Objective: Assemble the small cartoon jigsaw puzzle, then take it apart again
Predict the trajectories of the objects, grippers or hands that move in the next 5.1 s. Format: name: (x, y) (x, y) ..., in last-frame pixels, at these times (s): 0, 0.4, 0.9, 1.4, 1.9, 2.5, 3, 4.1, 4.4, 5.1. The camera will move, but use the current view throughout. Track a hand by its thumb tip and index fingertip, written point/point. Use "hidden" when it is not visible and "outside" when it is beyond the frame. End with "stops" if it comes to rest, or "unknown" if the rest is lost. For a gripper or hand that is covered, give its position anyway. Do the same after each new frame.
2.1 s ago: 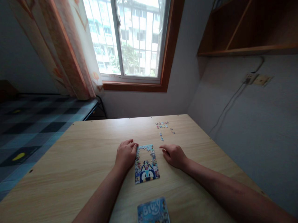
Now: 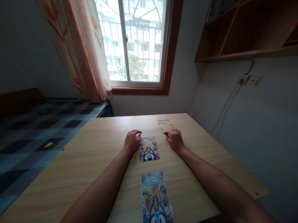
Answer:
small light-blue jigsaw piece: (164, 133) (149, 134) (146, 138) (148, 139) (147, 139) (147, 139) (147, 139) (146, 137) stops
left hand: (139, 134)/(142, 133) (141, 137)/(144, 136) (143, 139)/(145, 138) (145, 141)/(147, 139) (145, 141)/(146, 139) (145, 141)/(146, 139) (146, 140)/(146, 138) (143, 135)/(144, 136) (146, 138)/(147, 138) (146, 137)/(147, 135)
right hand: (166, 134)/(164, 134) (151, 134)/(150, 133) (150, 137)/(147, 135) (153, 137)/(150, 137) (149, 141)/(148, 138) (149, 140)/(149, 140) (149, 140)/(148, 140) (149, 135)/(149, 133) (149, 136)/(148, 137) (149, 135)/(148, 131)

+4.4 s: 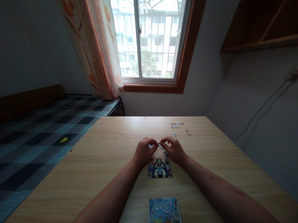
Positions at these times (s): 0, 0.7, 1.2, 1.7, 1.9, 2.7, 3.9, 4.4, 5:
left hand: (157, 145)/(158, 146) (158, 145)/(159, 142) (156, 147)/(157, 145) (157, 147)/(158, 145) (156, 147)/(158, 146) (151, 138)/(153, 138) (142, 138)/(145, 137) (142, 138)/(146, 136) (144, 139)/(148, 138)
right hand: (161, 143)/(160, 144) (161, 142)/(160, 137) (164, 141)/(162, 141) (163, 142)/(162, 143) (162, 144)/(161, 145) (167, 142)/(162, 141) (167, 142)/(162, 143) (183, 120)/(181, 120) (179, 124)/(177, 122)

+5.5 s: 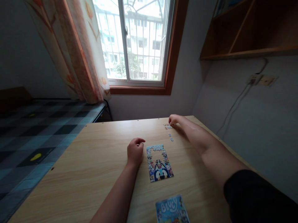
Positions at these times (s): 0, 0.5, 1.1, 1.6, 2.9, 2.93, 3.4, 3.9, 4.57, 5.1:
small multicolored jigsaw piece: (170, 124) (169, 118) (155, 140) (152, 142) (153, 150) (153, 150) (152, 150) stops
left hand: (141, 144)/(145, 142) (141, 143)/(145, 142) (145, 141)/(147, 140) (150, 143)/(151, 144) (146, 146)/(148, 145) (147, 146)/(148, 144) (148, 147)/(148, 144) (148, 144)/(147, 143) (152, 147)/(147, 140) (145, 141)/(145, 139)
right hand: (171, 127)/(169, 124) (168, 119)/(167, 117) (155, 141)/(153, 137) (152, 143)/(152, 140) (156, 150)/(153, 151) (156, 150)/(153, 151) (156, 150)/(152, 151) (156, 134)/(156, 136) (156, 139)/(156, 141) (156, 140)/(156, 142)

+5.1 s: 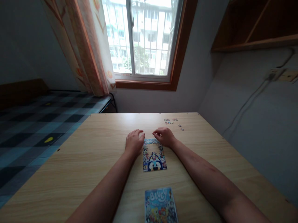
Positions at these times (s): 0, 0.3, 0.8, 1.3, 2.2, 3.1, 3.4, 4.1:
left hand: (143, 134)/(144, 132) (145, 134)/(143, 132) (149, 137)/(143, 134) (147, 133)/(143, 132) unknown
right hand: (154, 134)/(153, 136) (154, 133)/(154, 135) (167, 140)/(166, 142) (179, 155)/(176, 148) (195, 142)/(197, 135) (182, 129)/(179, 122) (173, 133)/(168, 128) (174, 136)/(171, 126)

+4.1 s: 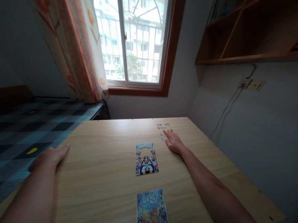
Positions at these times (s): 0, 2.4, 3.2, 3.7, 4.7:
small blue jigsaw piece: (162, 139) (150, 144) (142, 150) (143, 150) (144, 148)
right hand: (166, 140)/(163, 131) (150, 146)/(150, 145) (143, 151)/(142, 150) (146, 147)/(144, 147) (146, 150)/(144, 150)

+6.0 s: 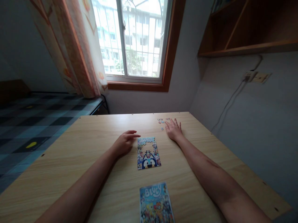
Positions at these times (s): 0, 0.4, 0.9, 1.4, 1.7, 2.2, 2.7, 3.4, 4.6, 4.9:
small blue jigsaw piece: (162, 123) (163, 124) (165, 127) (167, 128) (167, 128) (166, 128) (145, 140) (144, 143) (149, 143) (149, 143)
left hand: (134, 138)/(140, 137) (133, 138)/(140, 137) (136, 138)/(139, 133) (136, 139)/(139, 135) (136, 139)/(139, 136) (136, 140)/(139, 136) (136, 141)/(140, 137) (138, 145)/(143, 142) (139, 143)/(142, 141) (138, 139)/(140, 135)
right hand: (166, 127)/(165, 122) (165, 127)/(163, 124) (166, 128)/(167, 127) (167, 129)/(168, 129) (167, 129)/(169, 129) (167, 129)/(167, 128) (148, 141)/(144, 140) (148, 144)/(147, 143) (167, 123)/(165, 120) (165, 127)/(163, 125)

